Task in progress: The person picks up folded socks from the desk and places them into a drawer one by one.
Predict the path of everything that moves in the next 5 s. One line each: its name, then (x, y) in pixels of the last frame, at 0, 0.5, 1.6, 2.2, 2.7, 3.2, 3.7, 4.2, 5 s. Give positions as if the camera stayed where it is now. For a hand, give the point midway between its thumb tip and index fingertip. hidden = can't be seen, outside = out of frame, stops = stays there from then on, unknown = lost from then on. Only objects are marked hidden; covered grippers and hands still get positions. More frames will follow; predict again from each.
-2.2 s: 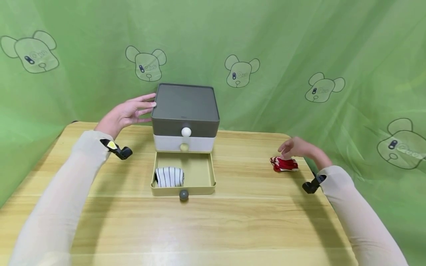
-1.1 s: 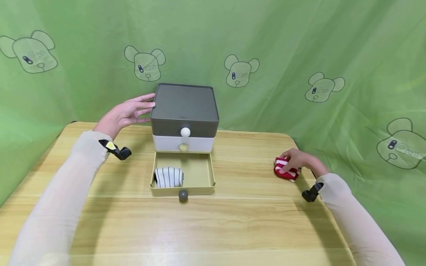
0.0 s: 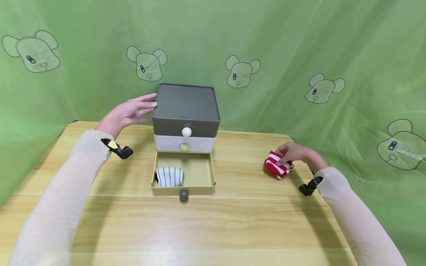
red and white striped folded socks: (278, 165) (264, 156) (207, 160) (200, 173) (197, 177) stops
right hand: (284, 160) (271, 152) (214, 157) (205, 167) (202, 172) (204, 172) stops

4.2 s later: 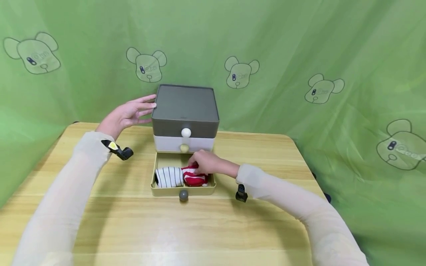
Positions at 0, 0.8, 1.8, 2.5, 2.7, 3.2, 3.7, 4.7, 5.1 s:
yellow drawer with gray knob: (184, 176) (184, 176) (184, 176) (184, 176) (183, 176) (183, 176) (183, 173) (183, 164) (183, 162)
right hand: (202, 171) (203, 169) (198, 205) (194, 199) (193, 198) (193, 197) (193, 194) (192, 183) (192, 179)

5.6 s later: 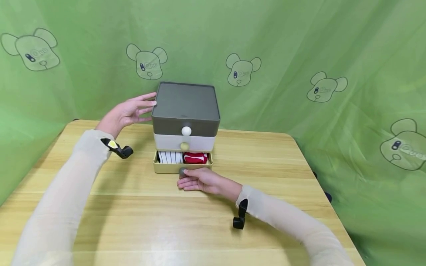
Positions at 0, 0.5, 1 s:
right hand: (192, 174) (193, 170) (193, 165)

